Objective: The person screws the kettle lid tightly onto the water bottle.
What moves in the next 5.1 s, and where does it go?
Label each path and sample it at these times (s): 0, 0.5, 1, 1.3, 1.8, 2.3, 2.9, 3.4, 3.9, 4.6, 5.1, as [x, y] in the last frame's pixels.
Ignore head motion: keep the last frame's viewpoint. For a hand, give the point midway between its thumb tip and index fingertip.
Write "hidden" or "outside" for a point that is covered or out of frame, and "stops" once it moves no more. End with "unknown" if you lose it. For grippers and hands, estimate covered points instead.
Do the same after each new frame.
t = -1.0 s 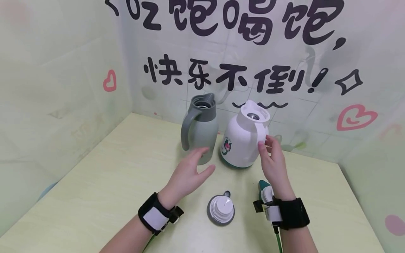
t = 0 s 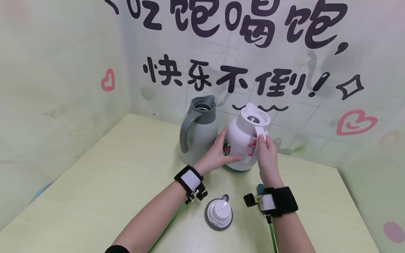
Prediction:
white kettle with green base: [245, 139] [245, 139] [244, 139] [245, 139] [253, 136] [266, 146] [280, 178] [283, 206] [281, 219] stops
left hand: [228, 141] [228, 137] [228, 137] [229, 137] [236, 133] [247, 141] [258, 170] [258, 197] [253, 212] [251, 214] unknown
right hand: [251, 135] [248, 135] [247, 136] [247, 136] [257, 133] [275, 143] [295, 184] [301, 220] [297, 239] [293, 244] [289, 238]

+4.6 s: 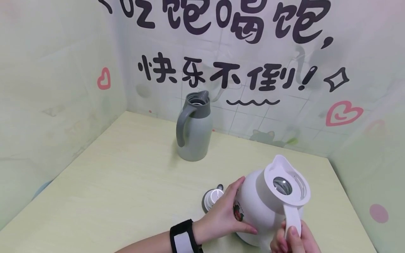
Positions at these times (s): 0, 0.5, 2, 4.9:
right hand: [282, 226] [279, 220] [298, 212] unknown

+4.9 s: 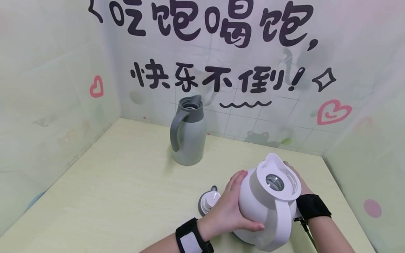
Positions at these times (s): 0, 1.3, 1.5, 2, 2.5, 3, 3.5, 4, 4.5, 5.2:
green kettle lid with white stopper: hidden [299, 151] [302, 150] [307, 149] [303, 154] [298, 162] [293, 170] [285, 176] [283, 175] [281, 173]

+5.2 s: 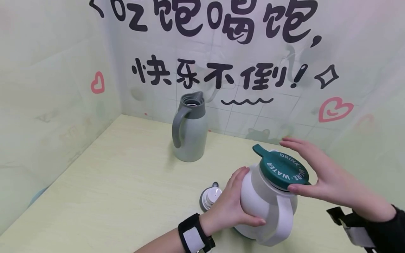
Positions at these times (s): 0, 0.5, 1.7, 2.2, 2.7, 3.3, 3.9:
green kettle lid with white stopper: [284, 170] [281, 170] [284, 172] [284, 173] [281, 173] [277, 166] [276, 165]
right hand: [278, 166] [262, 166] [276, 170] [270, 175] [264, 170] [265, 169] [269, 168]

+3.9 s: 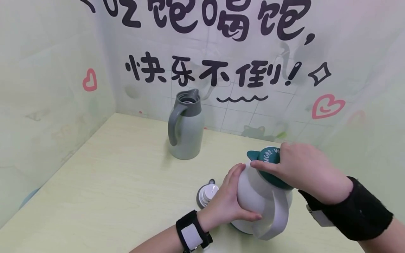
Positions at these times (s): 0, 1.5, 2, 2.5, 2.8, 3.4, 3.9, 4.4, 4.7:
green kettle lid with white stopper: [272, 162] [276, 167] [274, 165] [277, 168] [279, 170] [277, 174] [273, 172] [269, 167] [265, 163]
right hand: [265, 164] [262, 165] [264, 164] [269, 151] [276, 165] [260, 180] [256, 175] [251, 167] [254, 163]

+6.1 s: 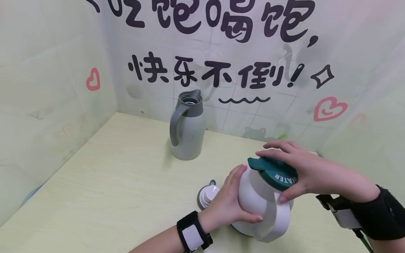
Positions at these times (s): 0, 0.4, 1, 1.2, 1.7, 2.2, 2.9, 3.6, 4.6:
green kettle lid with white stopper: [277, 173] [276, 171] [272, 167] [271, 166] [269, 161] [277, 166] [280, 170] [277, 169] [276, 169]
right hand: [260, 175] [257, 172] [255, 164] [256, 163] [260, 162] [263, 154] [260, 172] [256, 166] [259, 157]

